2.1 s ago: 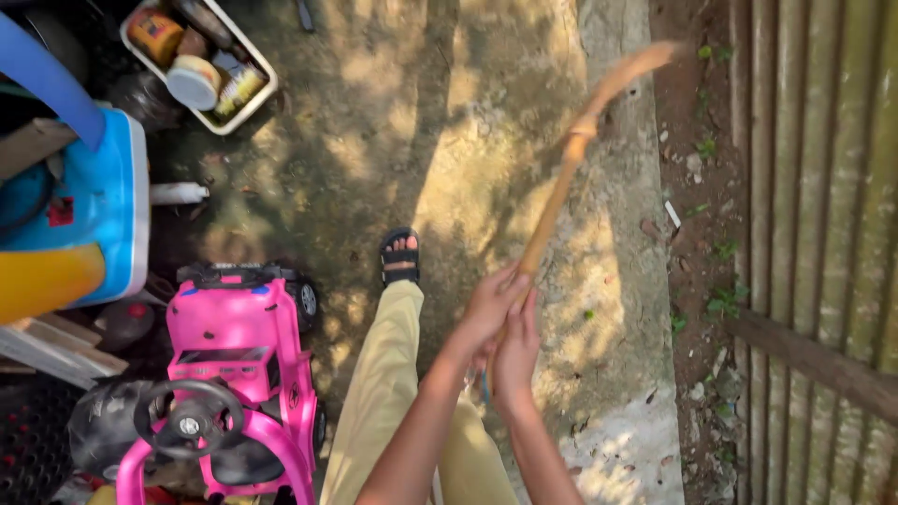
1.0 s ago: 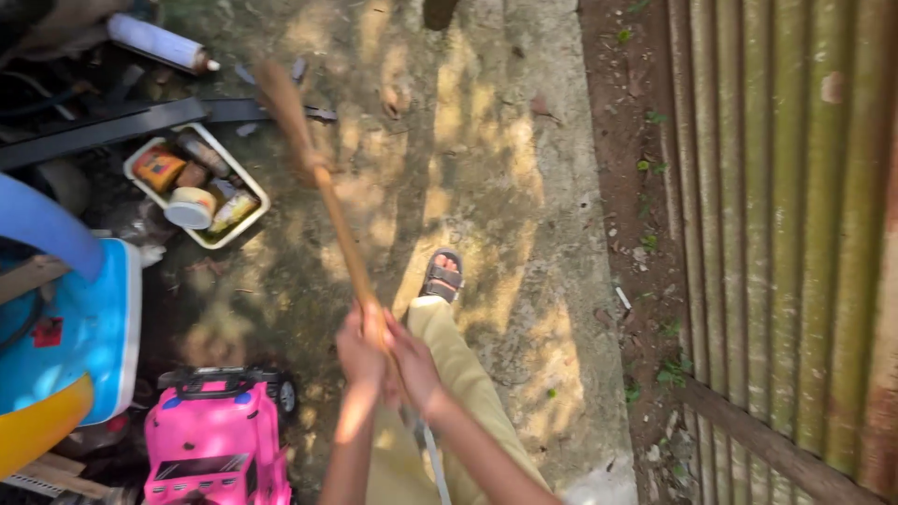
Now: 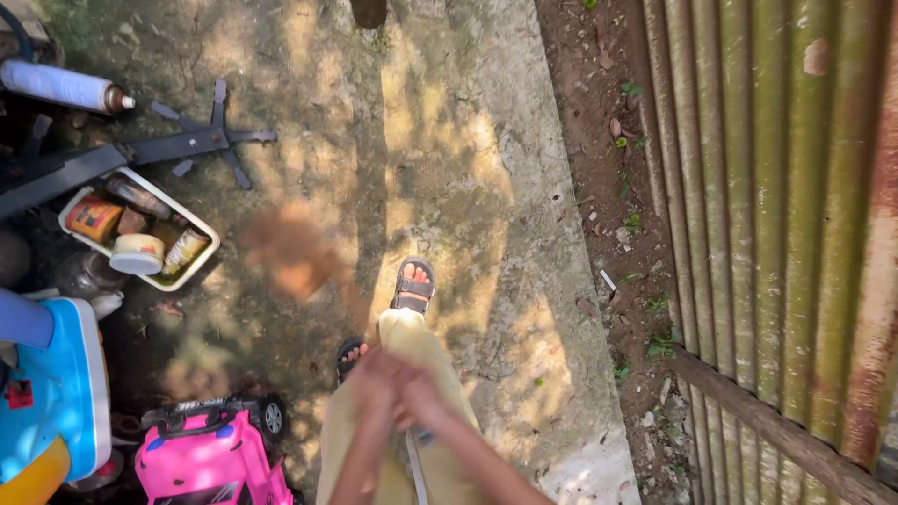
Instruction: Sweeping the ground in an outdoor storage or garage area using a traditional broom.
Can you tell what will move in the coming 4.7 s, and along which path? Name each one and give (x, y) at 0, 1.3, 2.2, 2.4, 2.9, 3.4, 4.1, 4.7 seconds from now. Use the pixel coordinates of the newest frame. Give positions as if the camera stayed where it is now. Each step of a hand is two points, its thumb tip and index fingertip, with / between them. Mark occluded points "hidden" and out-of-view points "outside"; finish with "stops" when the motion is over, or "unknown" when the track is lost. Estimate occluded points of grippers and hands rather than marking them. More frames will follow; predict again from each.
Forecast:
wooden-handled broom: (341, 292) (318, 115) (444, 220) (496, 272) (554, 418) (672, 286) (609, 417) (603, 443)
left hand: (407, 365)/(380, 347) (310, 179)/(311, 193) (421, 303)/(424, 316) (477, 309)/(476, 322) (511, 430)/(493, 446) (600, 297)/(577, 303) (576, 399)/(558, 395) (576, 429)/(557, 428)
right hand: (398, 371)/(387, 361) (272, 175)/(259, 165) (441, 345)/(441, 320) (492, 333)/(472, 334) (491, 432)/(479, 418) (593, 317)/(582, 305) (597, 436)/(595, 434) (578, 451)/(568, 436)

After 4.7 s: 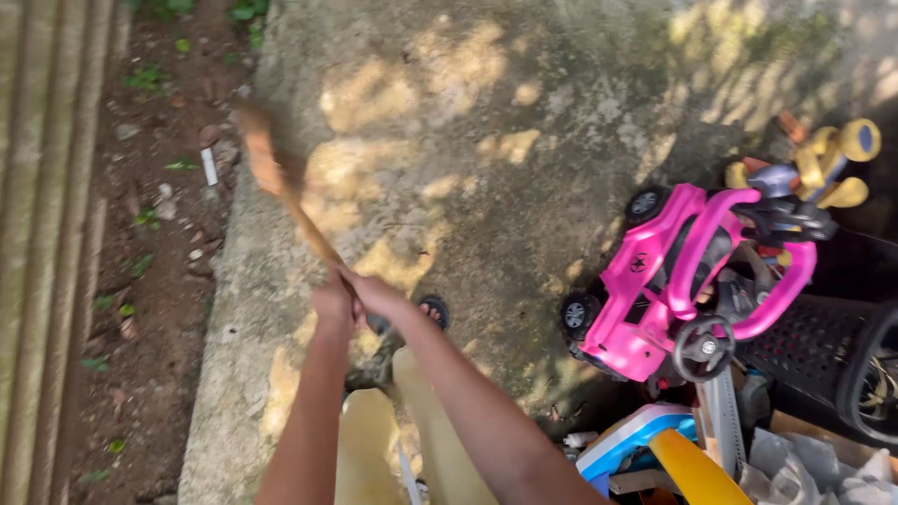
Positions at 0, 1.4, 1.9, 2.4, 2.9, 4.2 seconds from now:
wooden-handled broom: (306, 224) outside outside outside outside outside
left hand: (329, 262)/(349, 290) outside/(397, 11) (422, 4)/(435, 37) outside outside outside
right hand: (341, 263)/(340, 295) outside/(365, 27) outside outside outside outside

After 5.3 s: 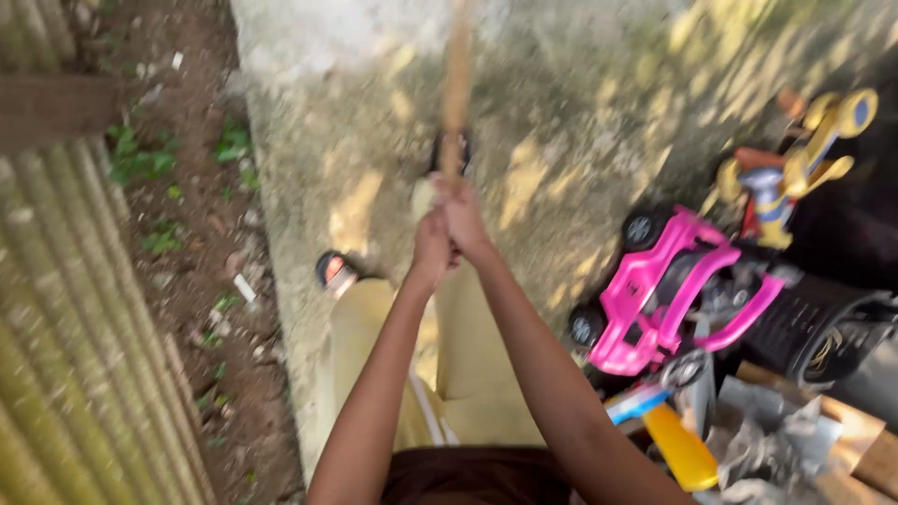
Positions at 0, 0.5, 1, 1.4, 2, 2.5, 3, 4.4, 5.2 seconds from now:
wooden-handled broom: (455, 105) (358, 59) (541, 20) outside outside (687, 88) outside outside outside
left hand: (433, 211)/(453, 220) (379, 168)/(396, 174) (526, 143)/(530, 139) (529, 71)/(539, 87) (420, 15)/(441, 34) (635, 124)/(626, 141) outside outside outside
right hand: (437, 181)/(438, 186) (348, 168)/(352, 167) (515, 126)/(510, 111) (524, 67)/(520, 80) outside (655, 108)/(635, 120) outside outside outside

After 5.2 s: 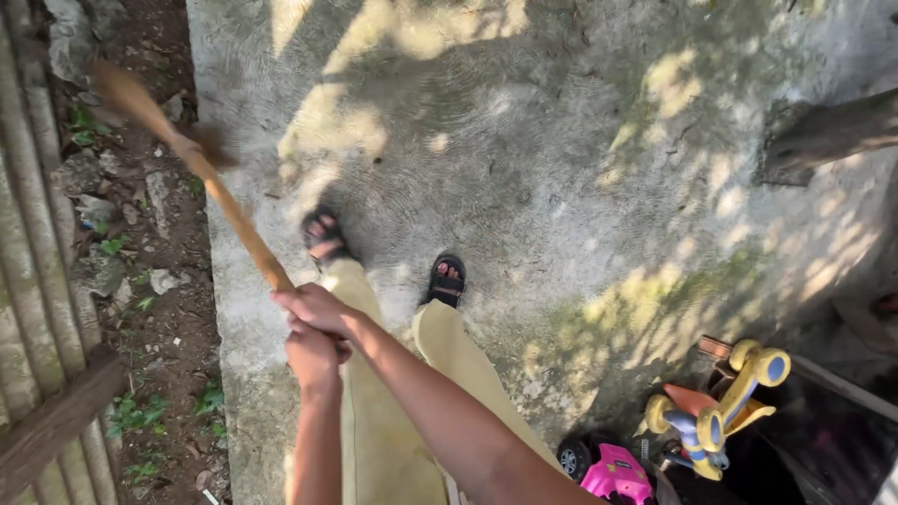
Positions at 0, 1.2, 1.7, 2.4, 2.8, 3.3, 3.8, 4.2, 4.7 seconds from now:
wooden-handled broom: (227, 203) (412, 154) (376, 232) (518, 158) outside outside outside outside outside
left hand: (290, 316)/(335, 333) (362, 306)/(385, 321) (345, 345)/(351, 359) (440, 238)/(449, 281) (307, 94)/(307, 91) (447, 97)/(470, 118) (424, 2)/(426, 28) outside outside
right hand: (281, 299)/(292, 319) (373, 280)/(373, 281) (344, 333)/(348, 325) (463, 232)/(457, 254) (297, 96)/(297, 89) (457, 82)/(449, 80) outside outside outside

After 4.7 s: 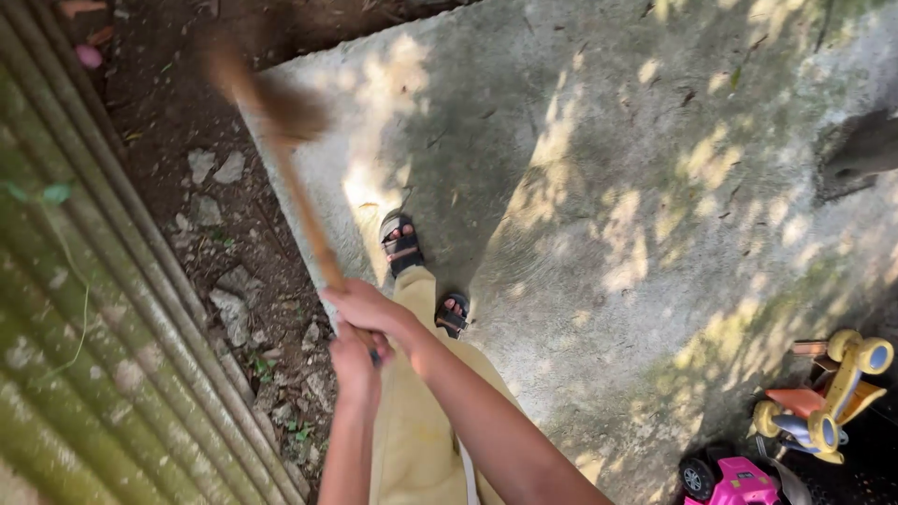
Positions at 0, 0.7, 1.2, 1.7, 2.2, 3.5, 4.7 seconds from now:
wooden-handled broom: (297, 196) (378, 317) (480, 219) (519, 77) (680, 141) (800, 227) (802, 105)
left hand: (343, 316)/(374, 336) (396, 430)/(421, 455) (476, 368)/(489, 389) (473, 166)/(474, 192) (590, 213)/(584, 246) (749, 251)/(747, 270) (699, 168)/(698, 190)
right hand: (322, 294)/(334, 306) (386, 405)/(390, 418) (469, 333)/(460, 338) (459, 145)/(450, 155) (607, 204)/(590, 201) (749, 243)/(729, 243) (720, 158)/(730, 144)

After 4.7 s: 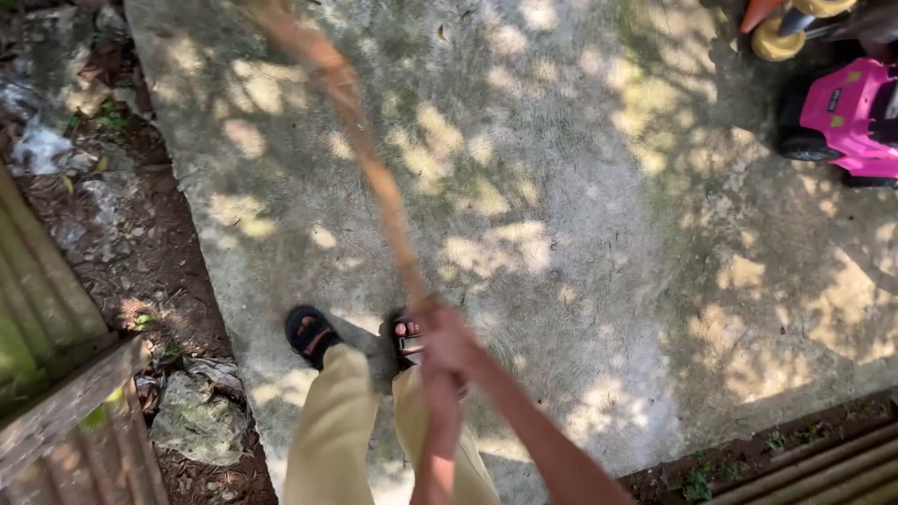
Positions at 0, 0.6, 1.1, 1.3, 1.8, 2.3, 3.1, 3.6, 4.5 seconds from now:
wooden-handled broom: (379, 182) (347, 64) (184, 108) (424, 133) (179, 240) (270, 127) outside outside (411, 87)
left hand: (431, 349)/(454, 360) (321, 157)/(328, 173) (290, 282)/(324, 288) (436, 296)/(463, 323) (263, 345)/(307, 352) (274, 249)/(306, 271) (371, 47)/(398, 83) (394, 121)/(435, 131) (391, 190)/(412, 215)
right hand: (424, 329)/(411, 314) (339, 148)/(344, 157) (226, 221)/(248, 221) (430, 261)/(434, 268) (245, 316)/(264, 329) (270, 220)/(284, 239) (391, 43)/(408, 66) (381, 92)/(400, 121) (397, 168)/(402, 190)

